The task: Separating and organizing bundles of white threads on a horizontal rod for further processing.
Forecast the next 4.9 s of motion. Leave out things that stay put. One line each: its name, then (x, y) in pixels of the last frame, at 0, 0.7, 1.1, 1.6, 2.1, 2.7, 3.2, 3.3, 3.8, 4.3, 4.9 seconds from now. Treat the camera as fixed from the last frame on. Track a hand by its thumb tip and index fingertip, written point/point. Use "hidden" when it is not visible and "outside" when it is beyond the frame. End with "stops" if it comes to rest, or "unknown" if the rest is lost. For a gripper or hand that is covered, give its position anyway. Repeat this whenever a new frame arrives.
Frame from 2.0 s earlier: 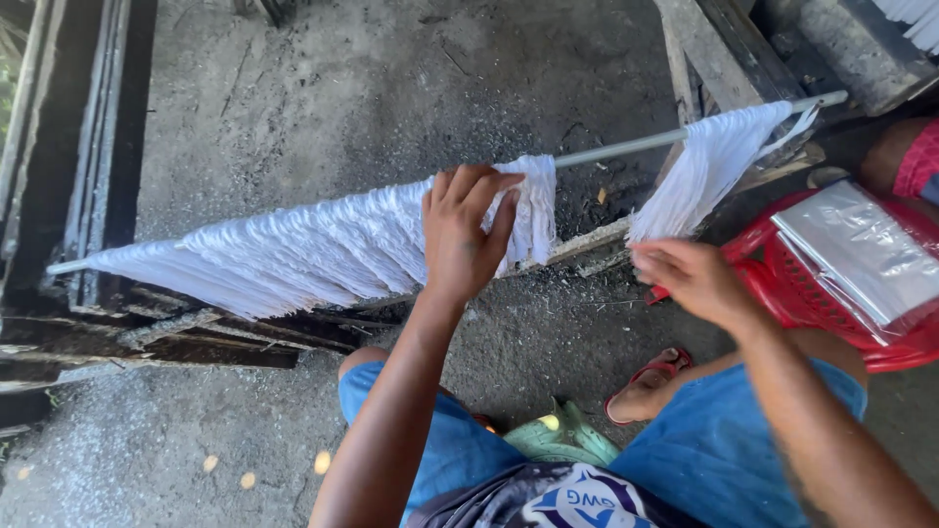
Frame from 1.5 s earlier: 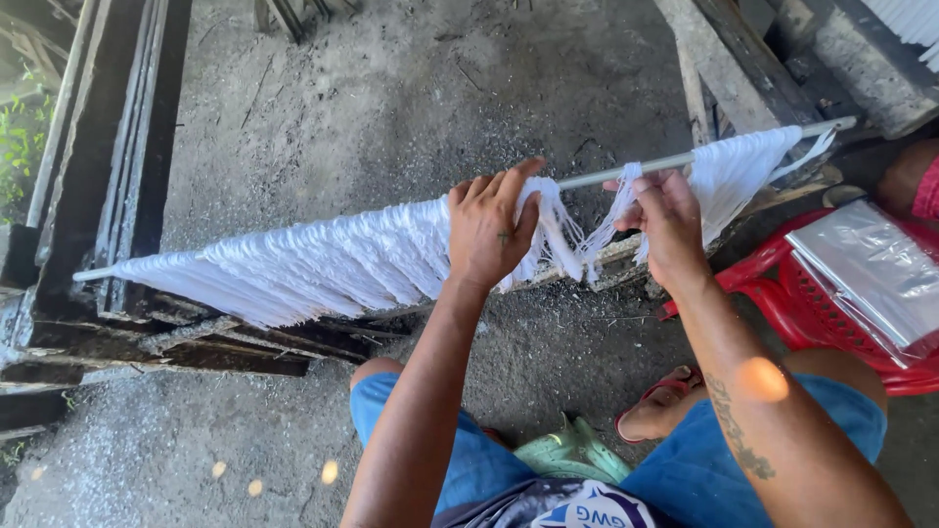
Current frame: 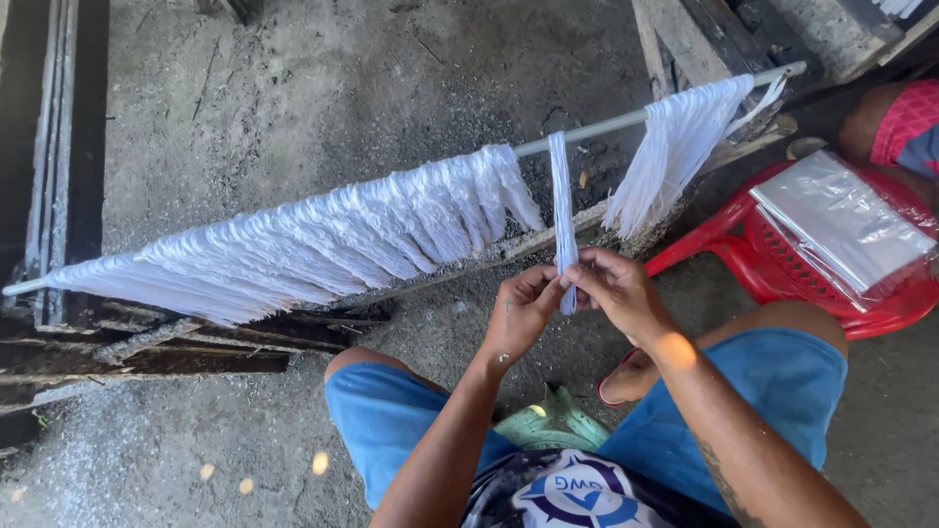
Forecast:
small bundle of white threads: (565, 223) (565, 209) (560, 227) (559, 231) (571, 210) (716, 191) hidden hidden hidden hidden hidden
small bundle of white threads: hidden hidden hidden hidden hidden hidden (506, 197) (528, 194) (558, 184) (571, 222) (562, 223)
left hand: (575, 272)/(580, 279) (517, 280)/(523, 275) (568, 273)/(565, 252) (567, 283)/(569, 288) (555, 301)/(565, 309) (490, 248)/(491, 239) (489, 165)/(494, 144) (486, 167)/(495, 135) (499, 171)/(492, 147) (532, 256)/(535, 229) (554, 241)/(565, 244)
right hand: (567, 269)/(561, 265) (623, 246)/(623, 256) (569, 331)/(566, 335) (560, 274)/(562, 270) (610, 269)/(603, 274) (757, 276)/(759, 264) (510, 179)/(509, 171) (552, 166)/(548, 152) (552, 197)/(545, 205) (569, 307)/(567, 318) (562, 299)/(563, 289)

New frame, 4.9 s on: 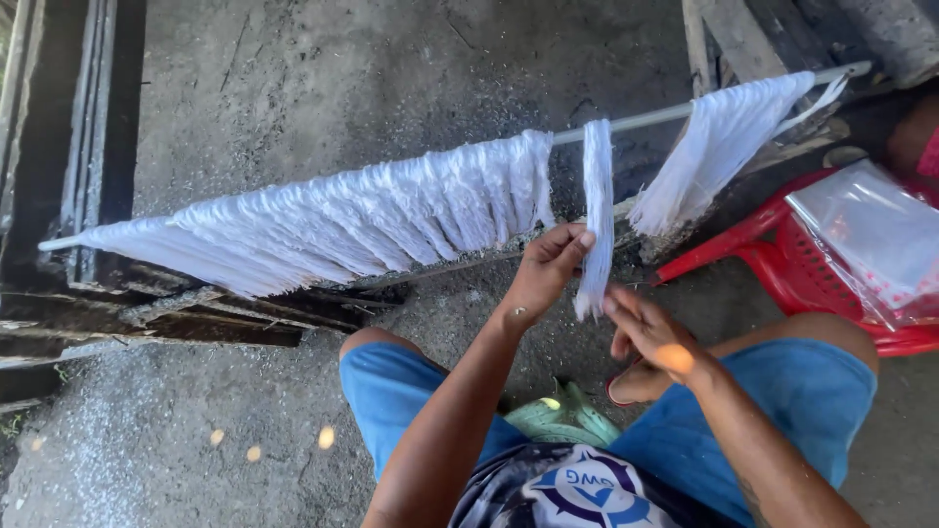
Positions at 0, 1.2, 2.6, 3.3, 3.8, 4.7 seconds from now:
small bundle of white threads: (599, 217) (601, 208) (592, 209) (594, 209) (604, 198) (601, 212)
left hand: (589, 235)/(599, 239) (565, 239)/(582, 250) (556, 265)/(559, 269) (579, 267)/(568, 263) (558, 267)/(560, 269) (615, 283)/(611, 283)
right hand: (593, 294)/(592, 285) (634, 251)/(632, 254) (651, 245)/(642, 256) (622, 265)/(618, 264) (664, 237)/(651, 251) (641, 254)/(633, 252)

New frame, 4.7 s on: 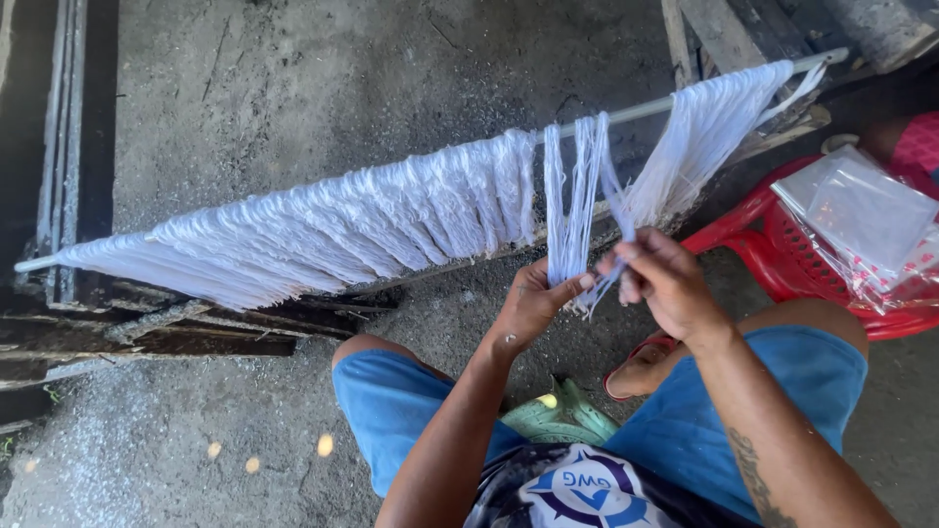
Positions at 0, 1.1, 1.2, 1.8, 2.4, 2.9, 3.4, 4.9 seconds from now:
left hand: (599, 280)/(595, 279) (563, 263)/(563, 269) (547, 254)/(555, 258) (540, 279)/(542, 280) (520, 276)/(524, 273) (532, 277)/(528, 281) (513, 276)/(519, 272) (525, 294)/(532, 284)
right hand: (623, 249)/(615, 246) (574, 249)/(581, 252) (584, 242)/(583, 244) (562, 258)/(559, 268) (597, 237)/(608, 252) (562, 268)/(562, 267) (606, 237)/(611, 263) (601, 261)/(602, 272)

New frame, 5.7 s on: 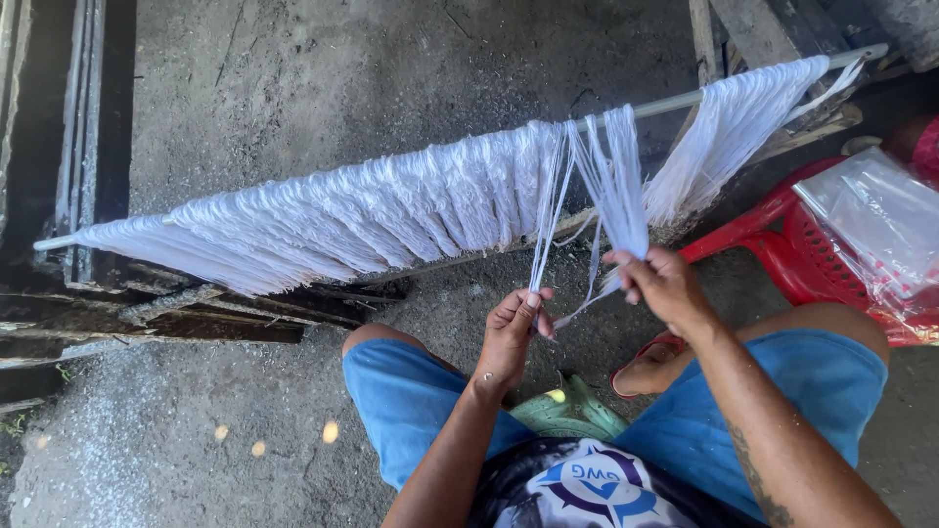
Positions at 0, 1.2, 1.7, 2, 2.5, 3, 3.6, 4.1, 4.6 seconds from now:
small bundle of white threads: (605, 202) (592, 218) (770, 166) hidden hidden hidden hidden hidden hidden
small bundle of white threads: hidden hidden hidden hidden (594, 161) (595, 154) (600, 195) (613, 223) (612, 234)
left hand: (533, 295)/(547, 293) (587, 322)/(587, 332) (534, 290)/(540, 279) (520, 176)/(523, 159) (526, 144)/(532, 124) (538, 138)/(530, 124) (551, 153)/(538, 110) (573, 234)/(575, 214) (583, 216)/(599, 236)
right hand: (619, 253)/(613, 268) (577, 288)/(584, 318) (790, 225)/(788, 244) (686, 264)/(695, 252) (614, 145)/(618, 132) (611, 121)/(620, 120) (592, 213)/(583, 218) (617, 292)/(603, 298) (620, 298)/(597, 310)

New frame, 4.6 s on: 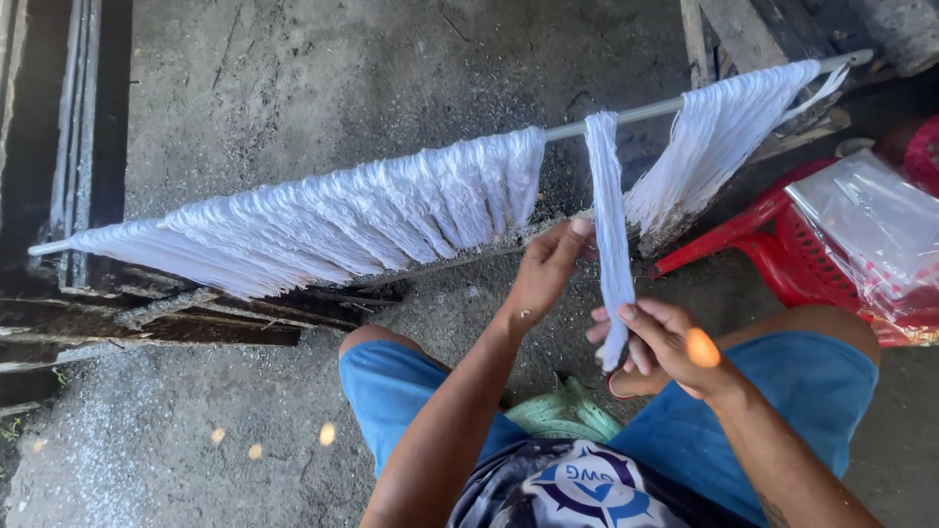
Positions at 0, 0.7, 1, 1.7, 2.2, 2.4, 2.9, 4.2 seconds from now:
small bundle of white threads: (612, 239) (593, 218) (592, 215) (587, 214) (588, 217) (585, 212) (579, 211) (581, 222)
left hand: (583, 222)/(599, 241) (598, 257)/(597, 256) (588, 263)/(593, 264) (583, 266)/(583, 271) (602, 274)/(600, 280) (583, 276)/(585, 281) (591, 269)/(586, 271) (556, 270)/(557, 272)
right hand: (619, 304)/(597, 315) (622, 273)/(617, 272) (641, 265)/(636, 262) (638, 271)/(639, 270) (611, 289)/(614, 290) (643, 267)/(646, 267) (594, 301)/(597, 297) (625, 241)/(619, 250)

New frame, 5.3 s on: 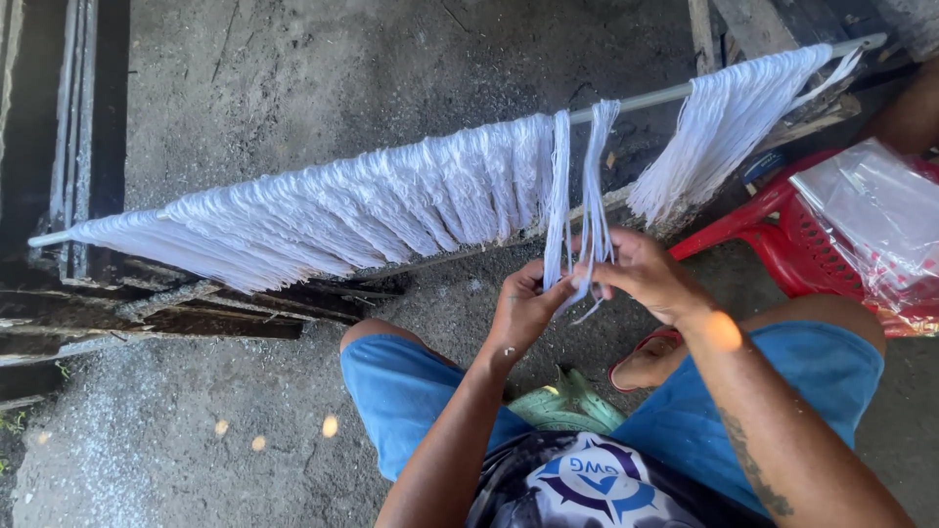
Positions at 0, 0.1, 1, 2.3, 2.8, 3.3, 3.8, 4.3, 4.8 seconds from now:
small bundle of white threads: (578, 205) (580, 204) (578, 205) (602, 193) (593, 201) (589, 196) (595, 193) (593, 196) (604, 194)
left hand: (581, 279)/(569, 281) (593, 281)/(580, 277) (567, 277)/(563, 277) (521, 274)/(539, 271) (551, 283)/(555, 284) (568, 285)/(562, 282) (575, 298)/(570, 293) (558, 274)/(572, 288) (527, 268)/(542, 263)
right hand: (575, 268)/(576, 261) (569, 256)/(573, 256) (562, 262)/(571, 269) (636, 229)/(636, 246) (581, 268)/(587, 273) (563, 267)/(567, 263) (581, 258)/(591, 254) (576, 264)/(581, 270) (608, 266)/(601, 268)

